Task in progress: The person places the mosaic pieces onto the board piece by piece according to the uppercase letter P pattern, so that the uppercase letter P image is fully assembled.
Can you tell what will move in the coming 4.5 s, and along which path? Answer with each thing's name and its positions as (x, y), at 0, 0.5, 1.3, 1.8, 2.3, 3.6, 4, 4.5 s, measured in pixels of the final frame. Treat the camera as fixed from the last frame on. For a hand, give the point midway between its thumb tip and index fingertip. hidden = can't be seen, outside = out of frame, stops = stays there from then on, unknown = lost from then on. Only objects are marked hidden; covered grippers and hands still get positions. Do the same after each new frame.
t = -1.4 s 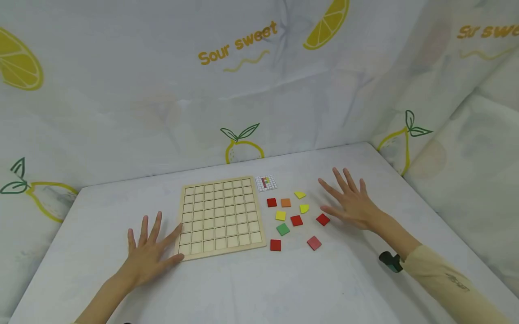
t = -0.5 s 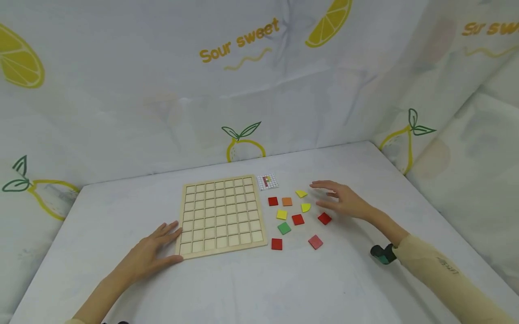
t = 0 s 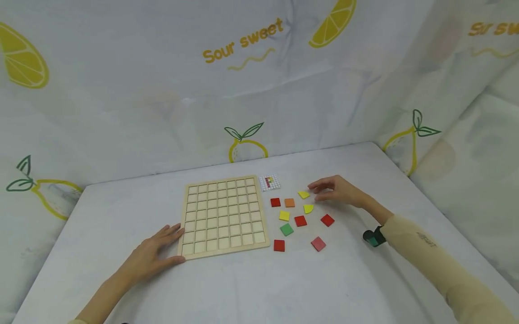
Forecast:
yellow quarter-circle tile: (304, 194) (304, 194) (301, 196) (304, 197) (305, 189) (260, 185) (247, 186) (233, 189)
right hand: (318, 194) (309, 192) (306, 199) (309, 200) (311, 191) (266, 186) (253, 186) (239, 190)

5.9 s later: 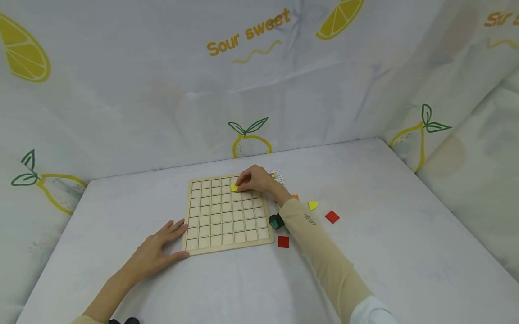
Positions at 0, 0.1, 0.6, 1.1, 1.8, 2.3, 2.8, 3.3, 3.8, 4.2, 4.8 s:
orange square tile: (295, 197) (295, 197) (295, 197) (295, 197) (295, 197) (295, 197) (293, 198) (294, 191) (282, 186) (267, 185) (247, 184)
right hand: (242, 188) (242, 188) (255, 178) (296, 173) (313, 189) (303, 196) (301, 198) (302, 191) (290, 186) (275, 185) (255, 184)

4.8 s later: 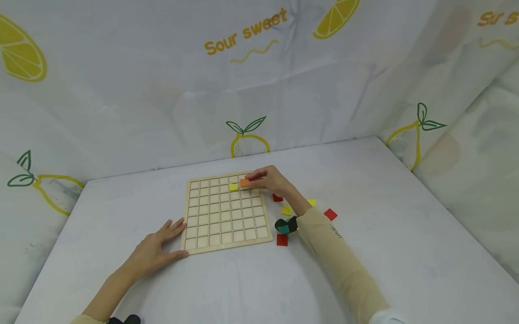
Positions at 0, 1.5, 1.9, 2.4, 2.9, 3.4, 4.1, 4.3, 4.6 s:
orange square tile: (245, 183) (226, 187) stops
right hand: (253, 183) (233, 185) (232, 187) (248, 177) (300, 179) (322, 196) (339, 210) (338, 214) (336, 219)

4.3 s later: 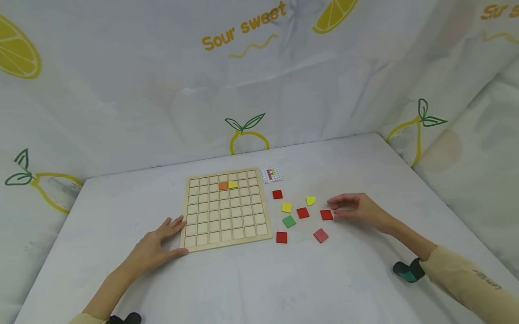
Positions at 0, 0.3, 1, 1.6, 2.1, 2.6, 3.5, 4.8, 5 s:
red square tile: (327, 215) (327, 214) (311, 200) (277, 189) (250, 185) (230, 182) (218, 186) (213, 187) (213, 187)
right hand: (338, 211) (336, 216) (321, 201) (285, 189) (258, 186) (237, 182) (224, 184) (233, 177) (251, 174)

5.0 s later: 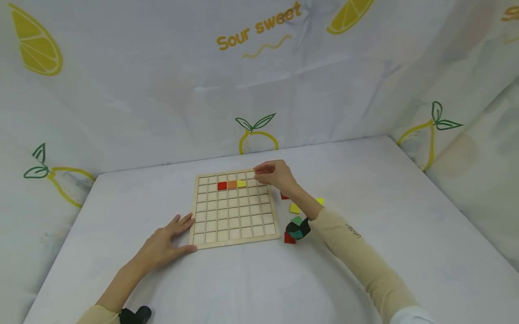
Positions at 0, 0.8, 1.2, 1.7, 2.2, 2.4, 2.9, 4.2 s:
red square tile: (330, 237) (330, 237) (330, 237) (331, 240) (330, 235) (329, 233) (314, 223) (260, 195)
right hand: (261, 174) (328, 202) (339, 235) (337, 241) (338, 238) (337, 236) (323, 225) (267, 196)

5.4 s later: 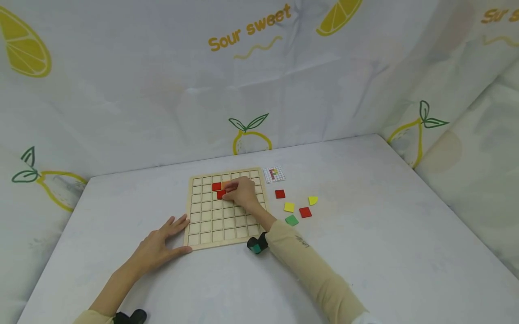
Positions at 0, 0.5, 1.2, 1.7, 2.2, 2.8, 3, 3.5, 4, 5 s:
red square tile: (280, 193) (280, 193) (280, 193) (280, 193) (280, 193) (280, 191) (283, 190) (287, 192) (280, 195) (249, 195)
right hand: (228, 193) (227, 194) (253, 184) (289, 182) (290, 192) (288, 192) (291, 191) (295, 192) (290, 195) (258, 196)

